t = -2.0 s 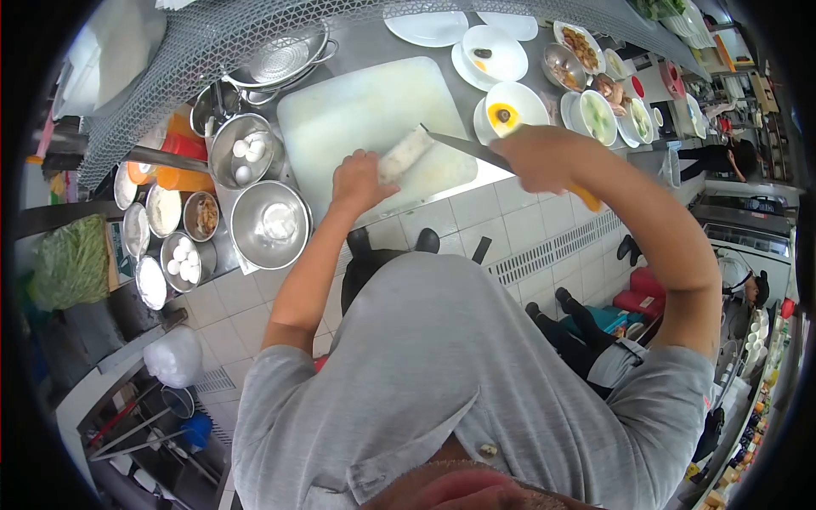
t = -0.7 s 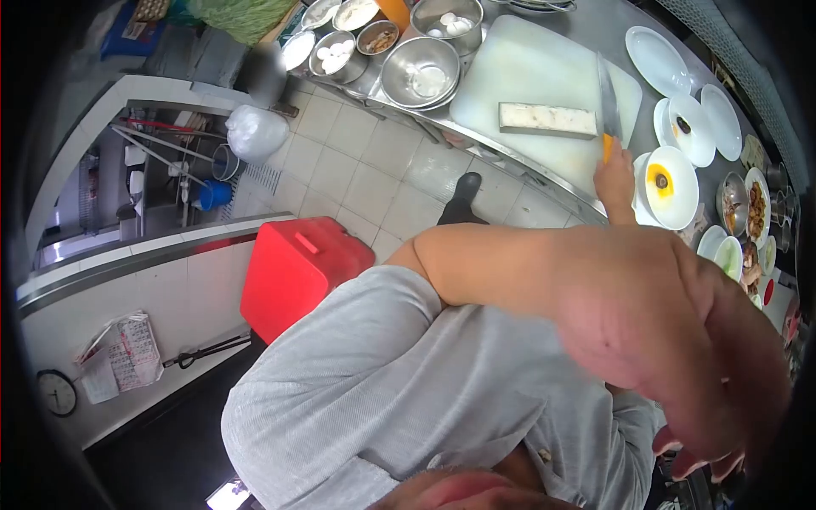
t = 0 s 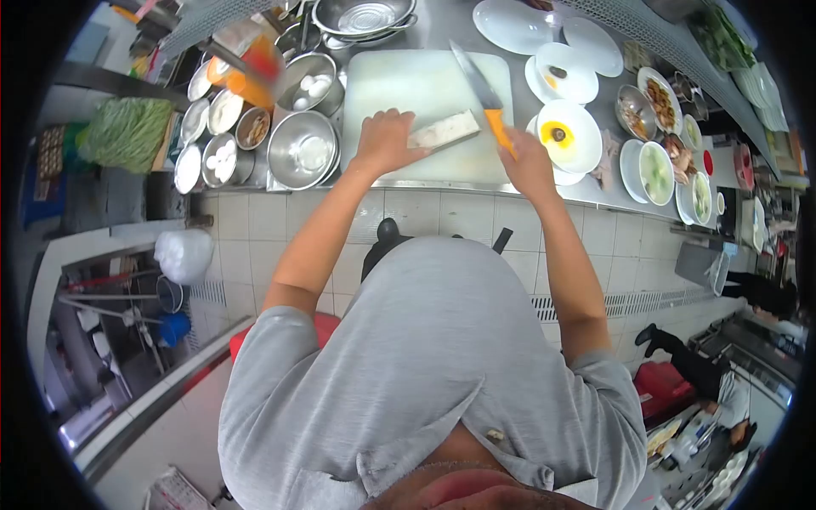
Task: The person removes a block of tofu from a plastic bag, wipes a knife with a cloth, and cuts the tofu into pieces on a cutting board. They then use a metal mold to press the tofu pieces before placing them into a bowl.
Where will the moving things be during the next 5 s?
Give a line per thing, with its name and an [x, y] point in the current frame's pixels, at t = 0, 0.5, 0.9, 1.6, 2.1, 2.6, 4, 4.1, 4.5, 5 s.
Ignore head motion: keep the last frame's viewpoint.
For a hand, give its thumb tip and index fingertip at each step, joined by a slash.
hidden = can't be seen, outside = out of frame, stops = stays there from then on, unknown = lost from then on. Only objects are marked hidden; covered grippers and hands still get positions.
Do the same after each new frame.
rectangular metal mold with white filling: [433, 135] [438, 138] [434, 107] hidden hidden [418, 123] [413, 126] [417, 117] [415, 125] [411, 122]
left hand: [425, 153]/[410, 122] [435, 152]/[429, 128] [426, 127]/[431, 100] [380, 139]/[378, 116] [392, 149]/[387, 124] [399, 145]/[384, 119] [407, 133]/[384, 108] [412, 139]/[389, 114] [415, 131]/[391, 107] [409, 143]/[385, 113]
right hand: [504, 150]/[509, 133] [466, 216]/[476, 206] [420, 164]/[438, 132] [347, 124]/[350, 117] [245, 60]/[273, 49] [470, 105]/[472, 103] [464, 73]/[457, 94] [464, 91]/[456, 114] [472, 63]/[470, 83] [457, 53]/[458, 73]

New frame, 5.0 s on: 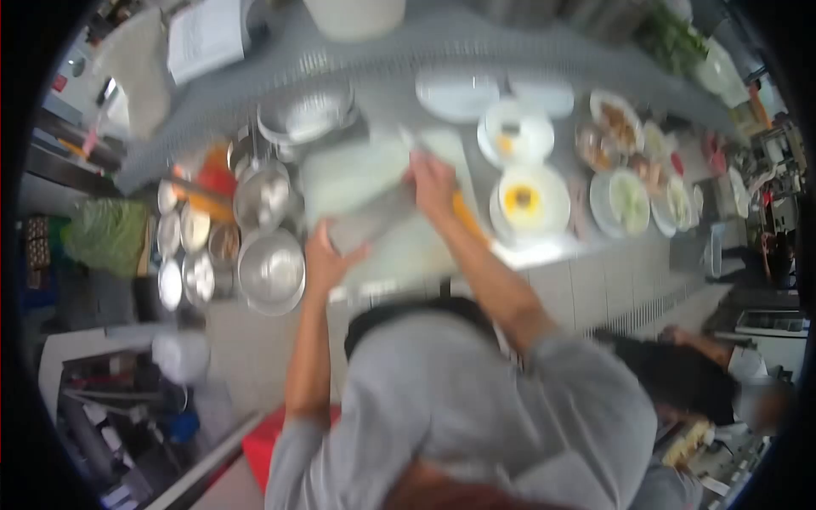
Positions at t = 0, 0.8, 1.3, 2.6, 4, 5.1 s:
rectangular metal mold with white filling: [372, 217] [375, 194] [353, 182] [386, 219] [380, 206] [359, 190]
left hand: [372, 248]/[343, 219] [355, 233]/[332, 210] [326, 212]/[321, 181] [379, 255]/[353, 227] [364, 235]/[341, 218] [355, 216]/[322, 186]
right hand: [403, 137]/[408, 157] [404, 159]/[403, 179] [402, 134]/[406, 157] [403, 148]/[410, 167] [394, 162]/[398, 127] [419, 156]/[406, 169]

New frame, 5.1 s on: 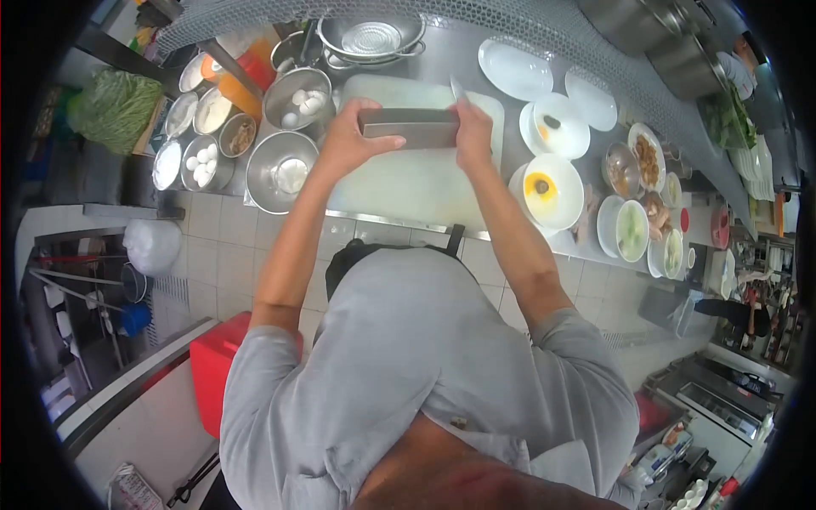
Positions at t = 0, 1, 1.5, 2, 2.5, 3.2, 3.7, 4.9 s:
rectangular metal mold with white filling: [408, 127] [410, 141] [408, 149] [411, 160] [412, 159] [408, 149] [411, 166] [415, 142]
left hand: [400, 150]/[375, 110] [395, 163]/[373, 136] [388, 185]/[381, 146] [391, 184]/[385, 151] [394, 189]/[384, 152] [385, 165]/[378, 134] [393, 197]/[385, 158] [402, 182]/[396, 142]
right hand: [474, 119]/[456, 125] [452, 139]/[446, 147] [455, 123]/[441, 131] [459, 109]/[446, 125] [456, 99]/[442, 121] [459, 102]/[442, 120] [460, 122]/[442, 140] [472, 132]/[458, 145]

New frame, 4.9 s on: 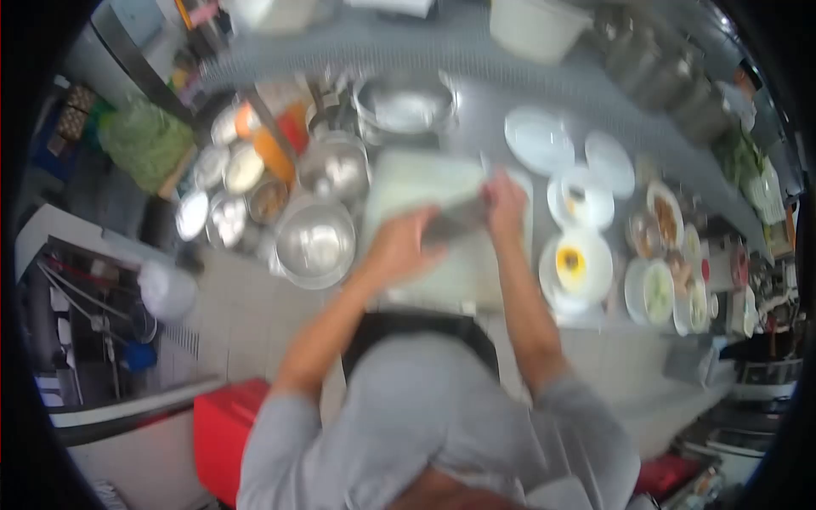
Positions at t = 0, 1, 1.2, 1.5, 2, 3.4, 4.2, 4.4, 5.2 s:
rectangular metal mold with white filling: [454, 221] [449, 277] [434, 234] [435, 219] [453, 230] [436, 217] [435, 234] [447, 234] [464, 248]
knife with orange handle: [513, 227] [513, 227] [513, 227] [513, 227] [513, 227] [499, 214] [496, 244] [506, 246] [527, 213]
left hand: [443, 261]/[436, 220] [434, 278]/[426, 232] [421, 256]/[411, 212] [418, 236]/[408, 201] [431, 265]/[428, 226] [416, 239]/[414, 203] [409, 253]/[403, 225] [421, 249]/[414, 225] [441, 265]/[436, 240]
right hand: [508, 210]/[494, 225] [493, 192]/[482, 211] [481, 172]/[467, 191] [483, 163]/[469, 190] [487, 183]/[475, 204] [518, 267]/[530, 256] [522, 301]/[526, 297] [513, 306]/[516, 303] [504, 274]/[518, 274]

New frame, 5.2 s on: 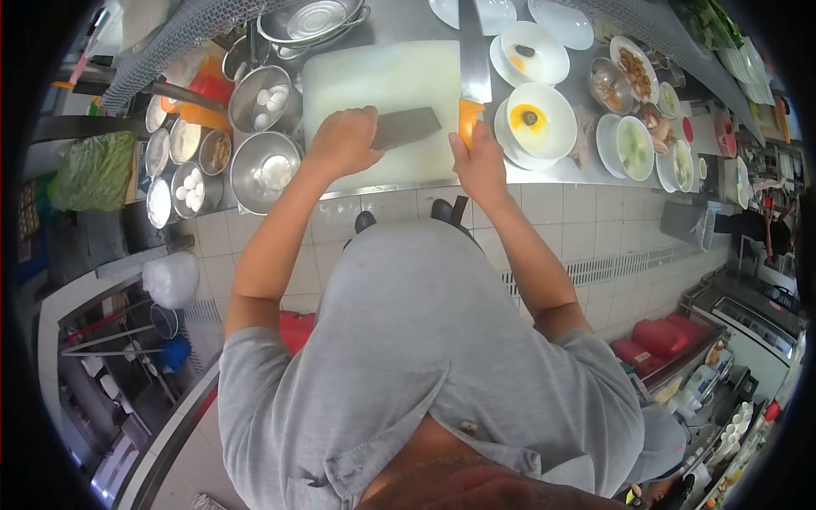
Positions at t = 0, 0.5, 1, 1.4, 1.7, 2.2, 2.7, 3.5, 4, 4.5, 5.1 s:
rectangular metal mold with white filling: [395, 129] [394, 132] [392, 137] [395, 131] [385, 133] [392, 139] [404, 129] [399, 133] [397, 132] [392, 133] [376, 131]
knife with orange handle: [474, 74] [444, 95] [429, 90] [429, 102] [452, 93] [433, 101] [450, 77] [465, 77] [454, 85] [428, 96] [498, 106]
left hand: [378, 152]/[365, 130] [377, 156]/[366, 135] [378, 157]/[366, 134] [384, 156]/[373, 128] [357, 158]/[352, 127] [365, 160]/[359, 138] [372, 155]/[365, 138] [366, 159]/[359, 143] [365, 159]/[357, 143] [370, 155]/[366, 132] [349, 140]/[375, 144]
right hand: [446, 143]/[463, 140] [442, 158]/[458, 154] [443, 152]/[459, 148] [442, 156]/[457, 149] [450, 153]/[465, 152] [449, 164]/[464, 156] [447, 151]/[465, 144] [455, 148]/[471, 142] [459, 151]/[474, 143] [455, 154]/[470, 147] [487, 184]/[498, 182]

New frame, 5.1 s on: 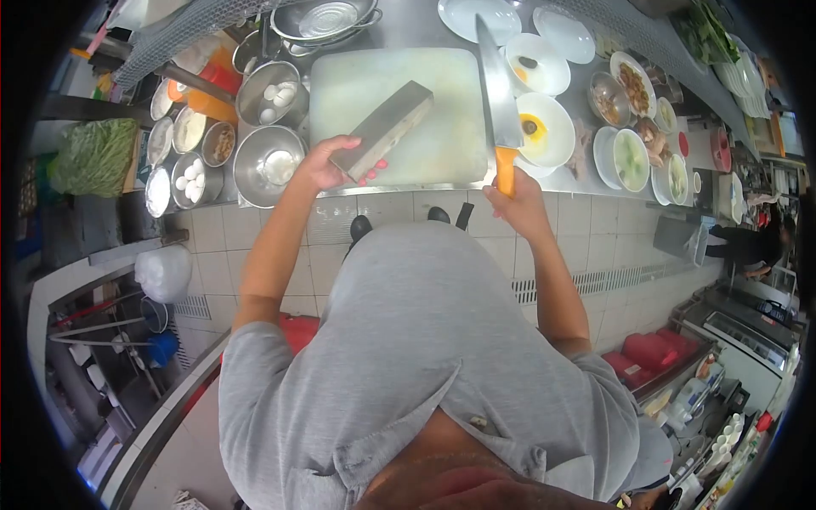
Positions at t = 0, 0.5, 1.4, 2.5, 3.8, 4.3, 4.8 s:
rectangular metal mold with white filling: [383, 130] [396, 125] [416, 117] [418, 118] [419, 121] [416, 120] [423, 124]
knife with orange handle: [501, 112] [490, 131] [467, 125] [445, 111] [468, 119] [482, 130] [492, 128]
left hand: [357, 137]/[381, 143] [360, 94]/[369, 110] [370, 106]/[374, 98] [370, 106]/[377, 100] [371, 102]/[378, 100] [371, 100]/[378, 97] [400, 116]/[405, 109]
right hand: [488, 187]/[498, 186] [506, 191]/[516, 183] [518, 167]/[500, 132] [495, 124]/[464, 106] [511, 134]/[487, 114] [533, 141]/[520, 136] [539, 137]/[512, 123]

